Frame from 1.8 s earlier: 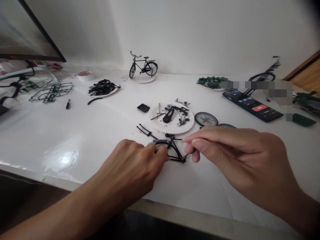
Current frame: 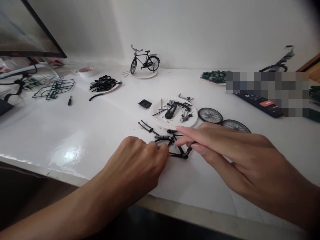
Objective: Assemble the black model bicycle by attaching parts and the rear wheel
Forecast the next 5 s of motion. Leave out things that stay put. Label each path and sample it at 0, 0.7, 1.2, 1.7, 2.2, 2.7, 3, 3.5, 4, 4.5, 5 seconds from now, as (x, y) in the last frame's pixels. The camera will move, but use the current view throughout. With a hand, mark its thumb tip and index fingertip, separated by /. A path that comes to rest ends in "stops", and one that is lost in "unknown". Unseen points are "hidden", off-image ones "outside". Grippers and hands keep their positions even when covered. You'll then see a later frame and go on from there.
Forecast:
right hand: (194, 146)/(175, 136) (189, 143)/(181, 142) (188, 143)/(178, 138) (192, 141)/(175, 133) unknown

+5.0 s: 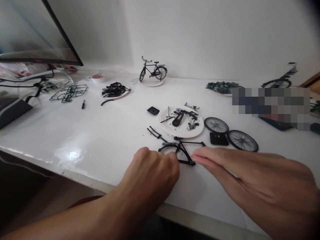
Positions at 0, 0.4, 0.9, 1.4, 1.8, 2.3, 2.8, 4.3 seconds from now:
small black screwdriver: (200, 155) (198, 158) (205, 157) (204, 155) (216, 147) (220, 138) (213, 146) hidden
left hand: (158, 168)/(166, 173) (159, 167)/(166, 171) (158, 168)/(167, 171) (159, 166)/(166, 170) (167, 167)/(165, 171) (147, 161)/(134, 166) (127, 151)/(122, 164) (176, 119)/(181, 119)
right hand: (203, 161)/(194, 156) (206, 153)/(189, 149) (199, 155)/(193, 157) (196, 153)/(194, 153) (217, 134)/(211, 138) (208, 135)/(199, 134) (201, 151)/(199, 146) (194, 118)/(189, 125)

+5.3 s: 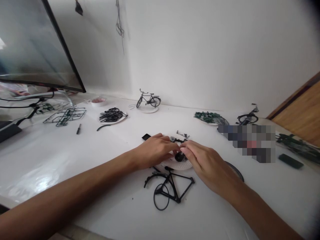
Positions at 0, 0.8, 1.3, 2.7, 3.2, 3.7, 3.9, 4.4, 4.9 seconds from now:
small black screwdriver: hidden hidden (201, 149) (201, 150) (204, 151) (203, 152) (202, 155) (190, 177) (187, 177)
left hand: (176, 155)/(178, 154) (178, 153)/(180, 151) (176, 149)/(183, 143) (175, 149)/(179, 143) (176, 150)/(180, 144) (175, 150)/(179, 146) (174, 151)/(182, 145) (161, 163)/(166, 165) (165, 170)/(165, 171)
right hand: (184, 148)/(186, 157) (186, 152)/(200, 160) (183, 148)/(203, 156) (181, 149)/(202, 157) (183, 149)/(206, 158) (182, 148)/(205, 158) (185, 153)/(207, 163) (179, 175)/(197, 183) (176, 175)/(192, 185)

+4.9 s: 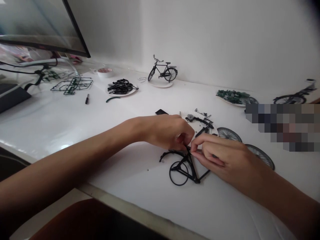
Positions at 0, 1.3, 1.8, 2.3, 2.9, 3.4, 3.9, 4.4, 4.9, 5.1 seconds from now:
small black screwdriver: (214, 157) (211, 168) (223, 152) (236, 133) (208, 145) (209, 143) (209, 144) (203, 147) stops
left hand: (184, 148)/(184, 149) (182, 147)/(181, 149) (182, 147)/(181, 149) (182, 148)/(181, 147) (181, 148)/(181, 149) (180, 147)/(179, 147) (183, 148)/(181, 152) (180, 146)/(177, 147) stops
right hand: (199, 154)/(220, 166) (201, 161)/(196, 168) (200, 158)/(206, 169) (229, 131)/(217, 139) (208, 137)/(199, 136) (202, 142)/(195, 140) (201, 144)/(190, 135) (204, 140)/(193, 130) (206, 142)/(197, 123) (211, 144)/(196, 127)

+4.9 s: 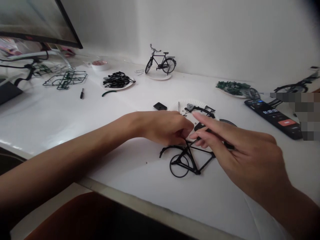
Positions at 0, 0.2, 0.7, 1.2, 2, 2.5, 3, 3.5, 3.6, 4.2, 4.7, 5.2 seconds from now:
small black screwdriver: (199, 139) (200, 139) (201, 138) (202, 136) (207, 132) (206, 135) (204, 138) (203, 138) (204, 139) (209, 136) (210, 136) (207, 133)
left hand: (179, 139)/(178, 140) (179, 139)/(177, 140) (180, 140)/(178, 140) (182, 141)/(180, 141) (182, 142)/(183, 143) (183, 142)/(182, 142) (183, 141)/(183, 142) (184, 142)/(181, 142) (183, 142)/(182, 142) (183, 141)/(181, 140) (185, 112)/(169, 114) (172, 100)/(158, 101)
right hand: (205, 134)/(196, 115) (210, 135)/(195, 119) (203, 133)/(195, 126) (210, 134)/(194, 117) (206, 130)/(197, 127) (207, 129)/(197, 136) (210, 135)/(194, 118) (206, 130)/(198, 138) (206, 130)/(198, 137) (206, 130)/(202, 140) (208, 130)/(202, 142) (206, 128)/(201, 145)

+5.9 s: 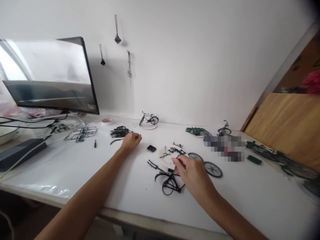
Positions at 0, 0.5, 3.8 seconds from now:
small black screwdriver: (178, 162) (194, 157) (201, 151)
right hand: (173, 158)/(177, 170) (194, 154)/(193, 159) (198, 155)/(203, 161)

